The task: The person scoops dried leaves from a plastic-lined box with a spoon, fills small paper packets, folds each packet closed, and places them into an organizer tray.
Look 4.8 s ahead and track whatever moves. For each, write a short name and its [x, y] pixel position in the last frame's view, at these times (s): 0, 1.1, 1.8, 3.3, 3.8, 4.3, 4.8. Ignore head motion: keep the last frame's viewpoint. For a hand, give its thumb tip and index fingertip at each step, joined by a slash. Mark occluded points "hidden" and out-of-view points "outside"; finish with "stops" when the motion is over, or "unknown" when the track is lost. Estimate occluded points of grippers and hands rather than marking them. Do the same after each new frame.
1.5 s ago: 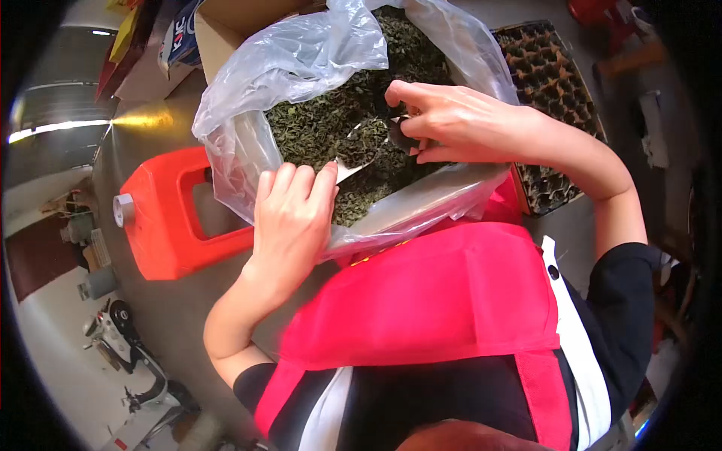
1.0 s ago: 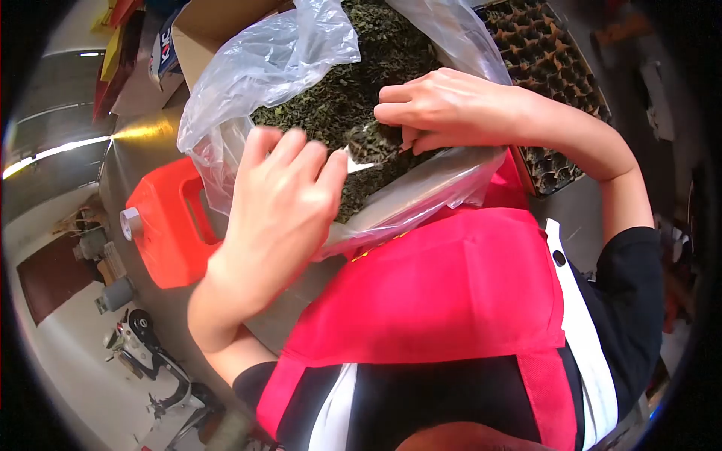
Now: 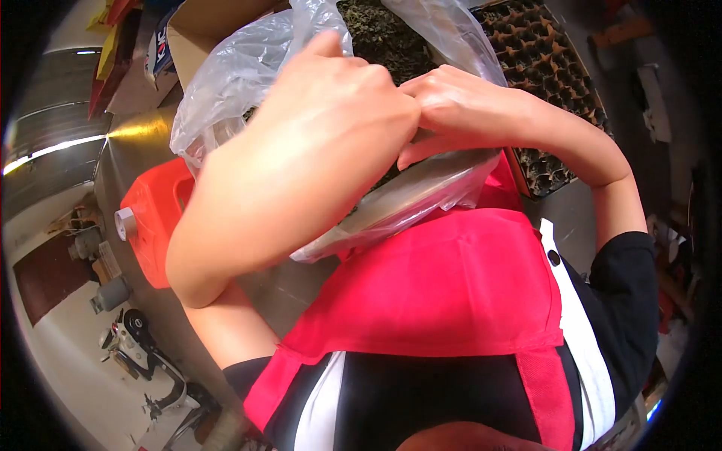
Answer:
white spoon: hidden [335, 159] [401, 142] [318, 131] [335, 134] [338, 140] [340, 142]
brown paper packet: hidden [408, 122] [438, 139] [495, 72] [605, 179] [603, 172] [603, 173]
left hand: [356, 143]/[345, 142] [300, 188]/[298, 180] [368, 165]/[364, 161] [267, 195]/[274, 159] [277, 186]/[290, 156] [283, 188]/[297, 161] [285, 191]/[299, 162]
right hand: [410, 161]/[415, 130] [422, 135]/[404, 103] [426, 149]/[402, 118] [506, 87]/[491, 22] [612, 184]/[622, 172] [611, 177]/[621, 167] [613, 175]/[620, 170]

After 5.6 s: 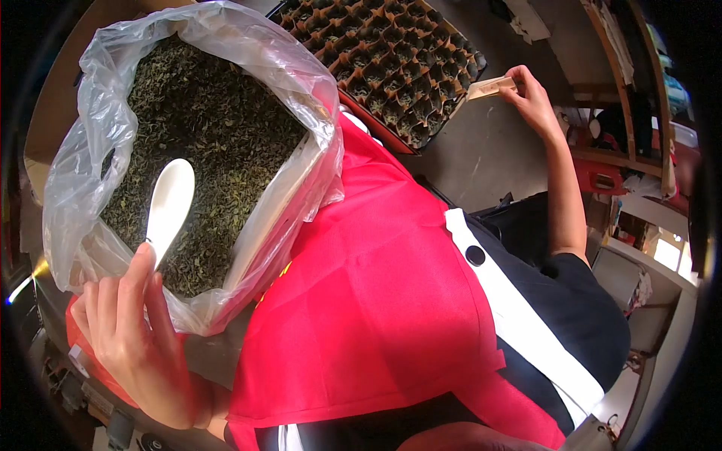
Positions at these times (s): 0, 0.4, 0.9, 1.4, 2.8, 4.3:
white spoon: [168, 214] [171, 215] [173, 216] [174, 221] hidden [180, 240]
brown paper packet: [489, 88] [486, 89] [481, 88] [460, 92] hidden hidden
left hand: [148, 283]/[140, 255] [151, 284]/[143, 254] [152, 283]/[146, 254] [157, 284]/[148, 257] [200, 195]/[196, 184] [178, 275]/[168, 257]
right hand: [502, 87]/[507, 79] [498, 89]/[503, 81] [492, 89]/[498, 81] [463, 100]/[476, 72] [95, 136]/[71, 160] [214, 169]/[196, 159]

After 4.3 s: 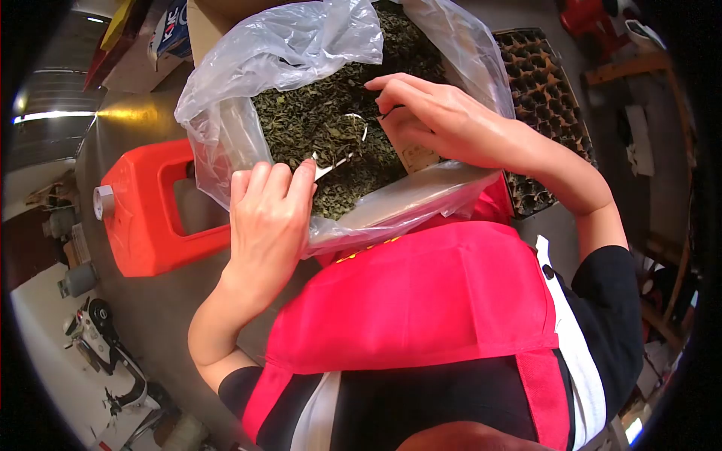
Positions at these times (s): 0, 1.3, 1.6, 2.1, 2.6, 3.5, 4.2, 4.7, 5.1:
white spoon: [332, 161] [323, 176] [331, 187] [357, 175] [381, 155] [394, 155] [332, 154] [343, 151] [344, 149]
brown paper packet: [408, 142] [381, 152] [396, 156] [394, 148] [402, 149] [411, 147] [461, 90] [622, 182] [607, 189]
left hand: [305, 187]/[311, 167] [292, 203]/[301, 178] [292, 210]/[302, 183] [315, 170]/[309, 166] [343, 125]/[332, 124] [357, 123]/[351, 122] [280, 163]/[272, 165] [292, 151]/[295, 145] [293, 151]/[302, 141]
right hand: [403, 129]/[395, 112] [385, 168]/[392, 149] [394, 175]/[395, 154] [390, 158]/[389, 141] [401, 165]/[398, 141] [403, 155]/[403, 133] [464, 103]/[452, 63] [632, 194]/[632, 174] [616, 200]/[614, 185]

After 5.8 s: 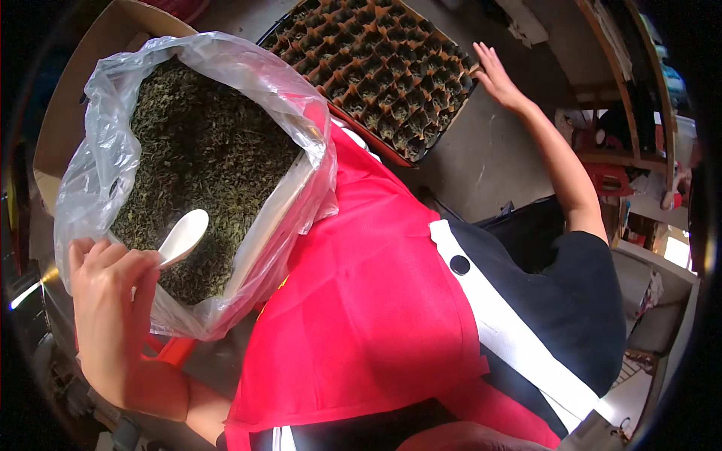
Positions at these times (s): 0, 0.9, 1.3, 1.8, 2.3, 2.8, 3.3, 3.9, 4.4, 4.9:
white spoon: [180, 240] hidden hidden hidden hidden [177, 206] [172, 238] [174, 258] [180, 273] [193, 276]
brown paper packet: hidden hidden hidden hidden [60, 158] [212, 199] [213, 210] [218, 210] [220, 209] [229, 207]
left hand: [148, 269]/[147, 262] [209, 186]/[206, 179] [205, 188]/[201, 175] [206, 192]/[202, 177] [202, 198]/[197, 188] [172, 245]/[166, 228] [170, 272]/[158, 253] [170, 289]/[158, 270] [173, 309]/[162, 283] [184, 308]/[174, 283]
right hand: [475, 71]/[474, 44] [85, 105]/[74, 114] [101, 159]/[86, 166] [74, 157]/[65, 161] [49, 138]/[36, 155] [217, 164]/[193, 173] [234, 193]/[190, 200] [225, 217]/[218, 198] [233, 204]/[230, 202] [235, 216]/[216, 203]

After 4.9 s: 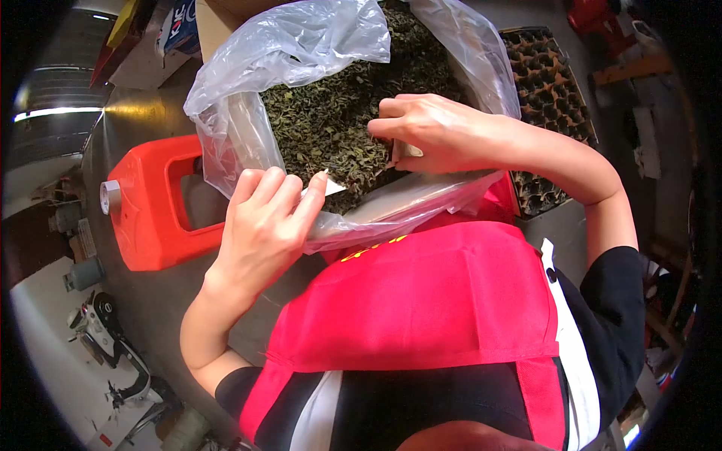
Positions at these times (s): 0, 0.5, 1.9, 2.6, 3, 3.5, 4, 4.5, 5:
white spoon: [338, 184] hidden [404, 147] [372, 167] [380, 150] [343, 126] [369, 129] [362, 133] [360, 136]
brown paper packet: [403, 151] [416, 151] [420, 146] [409, 140] [419, 140] [595, 100] [610, 197] [606, 194] [606, 186]
left hand: [304, 205]/[315, 177] [344, 178]/[336, 172] [364, 147]/[351, 145] [328, 170]/[321, 165] [337, 163]/[332, 154] [272, 159]/[290, 134] [309, 148]/[324, 130] [304, 151]/[318, 134] [302, 155]/[315, 139]
right hand: [401, 162]/[396, 141] [416, 159]/[398, 142] [419, 151]/[401, 125] [416, 153]/[403, 122] [416, 149]/[399, 122] [592, 102]/[597, 58] [618, 205]/[621, 190] [615, 204]/[618, 189] [612, 194]/[617, 184]

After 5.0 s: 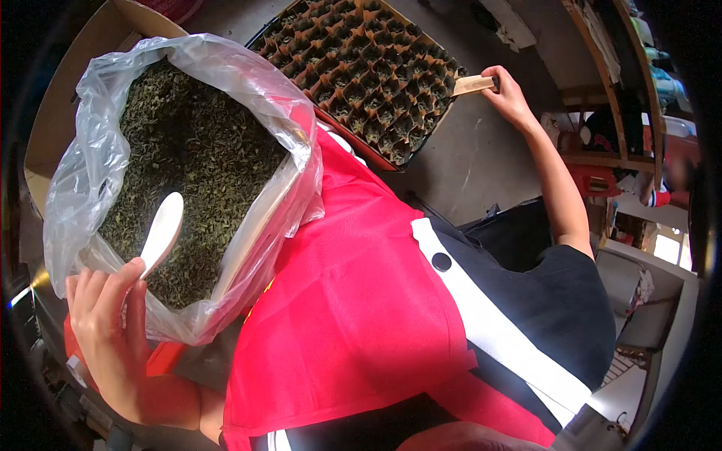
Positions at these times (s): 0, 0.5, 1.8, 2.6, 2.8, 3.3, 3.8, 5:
white spoon: [161, 235] [165, 237] hidden hidden [164, 203] [163, 238] [162, 241] [150, 253]
brown paper packet: [474, 85] [450, 87] hidden hidden hidden hidden hidden hidden
brown paper packet: hidden hidden [111, 77] [82, 91] [195, 222] [192, 196] [202, 197] [202, 199]
flat brown paper packet: hidden hidden hidden [67, 107] [197, 228] [208, 218] [199, 240] [213, 229]
left hand: [133, 285]/[130, 267] [138, 288]/[135, 268] [181, 197]/[179, 187] [168, 240]/[168, 209] [162, 254]/[161, 223] [157, 274]/[153, 247] [157, 277]/[150, 251] [132, 283]/[135, 267]
right hand: [484, 87]/[485, 75] [438, 103]/[450, 69] [132, 65]/[129, 66] unknown

